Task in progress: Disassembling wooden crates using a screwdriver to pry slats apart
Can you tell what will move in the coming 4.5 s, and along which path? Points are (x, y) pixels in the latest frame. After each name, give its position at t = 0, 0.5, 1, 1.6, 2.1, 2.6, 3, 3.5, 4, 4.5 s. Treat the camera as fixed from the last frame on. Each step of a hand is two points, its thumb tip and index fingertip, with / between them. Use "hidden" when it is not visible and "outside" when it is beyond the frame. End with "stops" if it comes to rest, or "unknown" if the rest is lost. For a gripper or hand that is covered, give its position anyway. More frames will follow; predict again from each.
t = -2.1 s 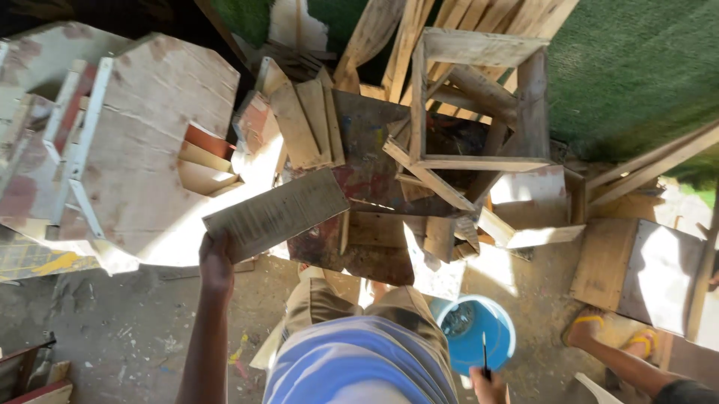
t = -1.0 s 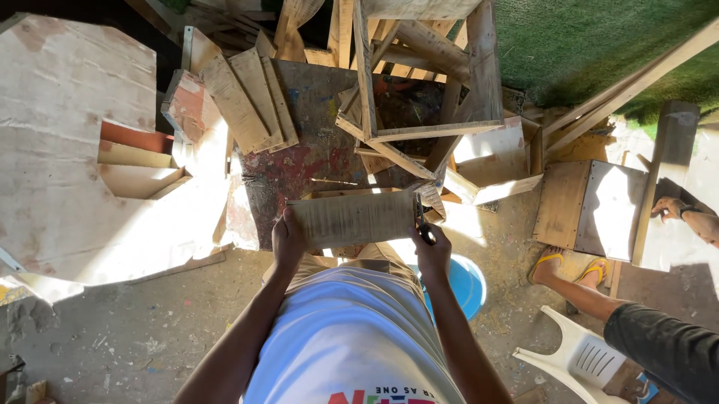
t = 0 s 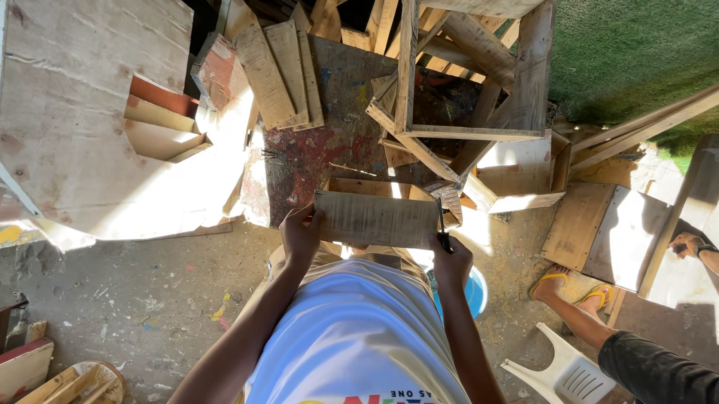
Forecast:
flat wooden slat: (376, 221) (377, 215) (376, 209) (384, 208) (384, 211) stops
black-handled screwdriver: (443, 229) (446, 224) (445, 224) (448, 225) (454, 230) (467, 210) (442, 216) stops
left hand: (321, 212)/(312, 202) (321, 208)/(313, 198) (322, 205)/(313, 194) (334, 241)/(333, 179) (326, 240)/(333, 180) (322, 241)/(332, 183) stops
right hand: (432, 238)/(437, 235) (432, 233)/(436, 231) (433, 242)/(440, 222) (434, 235)/(438, 227) (440, 241)/(445, 229) (440, 234)/(459, 193) (439, 252)/(445, 195) (441, 249)/(441, 191) stops

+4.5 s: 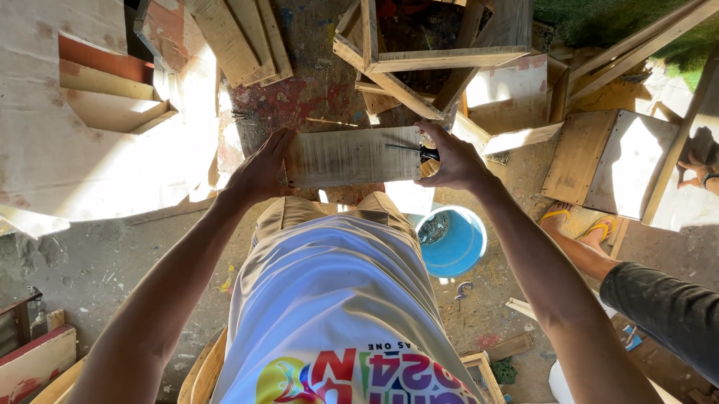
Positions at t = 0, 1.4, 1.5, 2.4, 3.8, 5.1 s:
flat wooden slat: (354, 157) (357, 159) (356, 159) (364, 178) (355, 157) (357, 166)
black-handled screwdriver: (416, 149) (428, 118) (432, 117) (497, 171) (428, 157) (431, 165)
left hand: (297, 195)/(296, 133) (297, 199)/(296, 137) (298, 199)/(295, 138) (320, 222)/(255, 155) (304, 171)/(293, 161) (298, 178)/(286, 165)
right hand: (421, 185)/(417, 126) (415, 132)/(420, 132) (420, 130)/(423, 134) (478, 174)/(477, 176) (419, 163)/(422, 175) (418, 176)/(422, 178)

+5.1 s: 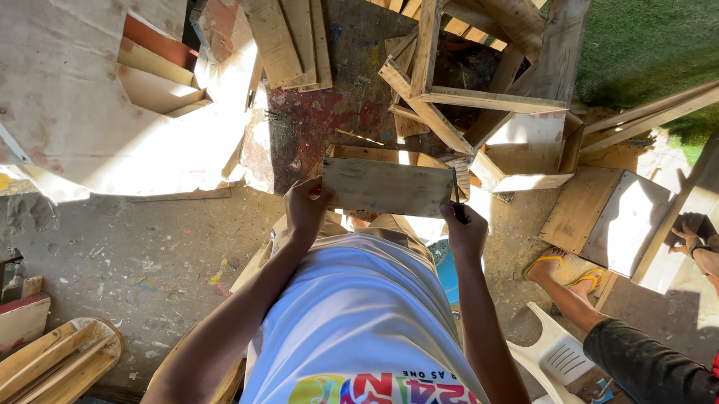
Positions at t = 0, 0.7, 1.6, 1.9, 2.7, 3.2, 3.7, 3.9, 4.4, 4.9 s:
flat wooden slat: (388, 189) (374, 202) (329, 193) (313, 207) (353, 202) (355, 194) stops
black-handled screwdriver: (457, 200) (439, 223) (395, 217) (378, 222) (409, 228) (403, 219) (404, 219) (404, 222) stops
small open wooden crate: (388, 159) (376, 160) (345, 147) (326, 159) (361, 158) (360, 154) (361, 156) (361, 156) (362, 152) (361, 148)
left hand: (330, 191)/(321, 176) (325, 201)/(313, 176) (277, 196)/(276, 177) (264, 212)/(258, 194) (301, 201)/(290, 173) (302, 190)/(292, 163) (301, 189)/(292, 163) (302, 189)/(292, 162) (302, 184)/(293, 158) (298, 154)/(299, 158)
right hand: (443, 208)/(446, 210) (427, 226)/(430, 226) (386, 220)/(389, 236) (370, 225)/(382, 210) (401, 228)/(407, 227) (396, 223)/(403, 225) (395, 221)/(405, 225) (395, 225)/(406, 227) (396, 228)/(399, 233) (398, 227)/(401, 232)

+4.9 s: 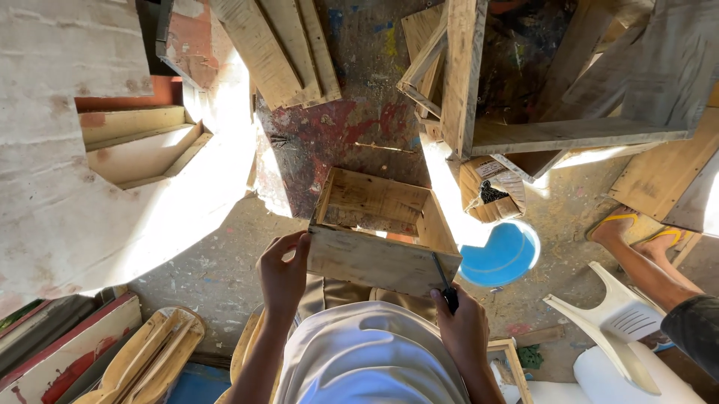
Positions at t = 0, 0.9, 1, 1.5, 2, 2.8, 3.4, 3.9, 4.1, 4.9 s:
flat wooden slat: (382, 263) (377, 263) (379, 265) (375, 260) (379, 264) (376, 274) (375, 262) outside outside outside
black-handled screwdriver: (446, 286) (446, 283) (443, 285) (445, 280) (449, 283) (474, 290) (521, 306) (590, 363) outside outside
small open wooden crate: (381, 215) (371, 243) (371, 252) (367, 277) (396, 298) (428, 364) stops
left hand: (306, 236)/(309, 234) (308, 237)/(307, 222) (308, 242)/(307, 225) (311, 229)/(307, 221) (312, 230)/(310, 223) (426, 310)/(450, 256) (421, 297)/(462, 255) outside/(678, 384) outside outside
right hand: (436, 292)/(440, 289) (432, 292)/(437, 297) (431, 295)/(435, 297) (433, 290)/(438, 293) (434, 293)/(443, 299) (458, 294)/(457, 299) (505, 307)/(497, 318) (546, 367)/(562, 347) outside outside

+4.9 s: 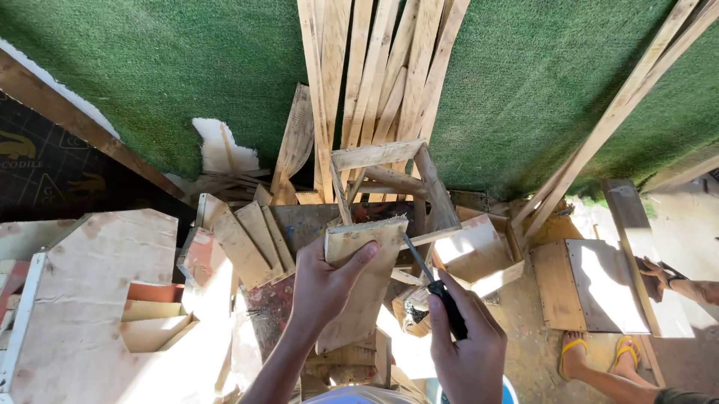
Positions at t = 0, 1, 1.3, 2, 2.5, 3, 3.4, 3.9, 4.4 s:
flat wooden slat: (359, 281) (352, 251) (366, 260) (377, 274) (374, 274) (387, 281) (384, 278) (379, 323) (399, 320)
black-handled screwdriver: (435, 286) (430, 285) (445, 292) (457, 311) (461, 313) (447, 327) (455, 337) (441, 316) (486, 304)
left hand: (375, 249)/(372, 243) (364, 260)/(343, 248) (368, 271)/(359, 254) (370, 290)/(371, 263) (358, 296)/(371, 267) (378, 322)/(381, 271) (393, 291)/(372, 276) (378, 265)/(380, 266) (384, 278)/(385, 275)
right hand: (434, 300)/(440, 273) (441, 284)/(442, 301) (444, 306)/(457, 298) (456, 332)/(463, 313) (453, 323)/(455, 328) (463, 321)/(428, 342) (468, 327)/(436, 339) (417, 328)/(425, 307) (465, 316)/(465, 289)

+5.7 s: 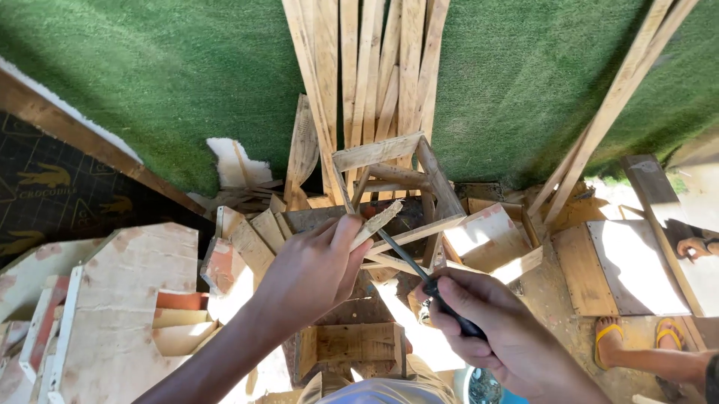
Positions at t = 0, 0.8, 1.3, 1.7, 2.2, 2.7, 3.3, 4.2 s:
flat wooden slat: (374, 228) (395, 206) (401, 203) (372, 238) (378, 238) (374, 195) (373, 198) (366, 194)
black-handled screwdriver: (429, 282) (439, 271) (446, 278) (501, 261) (457, 264) (453, 266) (443, 257) (451, 265)
left hand: (364, 239)/(358, 239) (385, 224)/(377, 219) (385, 223)/(379, 217) (378, 198)/(361, 201) (378, 208)/(360, 209) (372, 213)/(360, 203) (364, 214)/(350, 194) (364, 218)/(356, 202)
right hand: (436, 289)/(418, 293) (448, 274)/(448, 294) (462, 270)/(433, 304) (486, 282)/(492, 257) (465, 287)/(474, 244) (458, 282)/(474, 260) (450, 269)/(459, 256) (474, 297)/(492, 272)

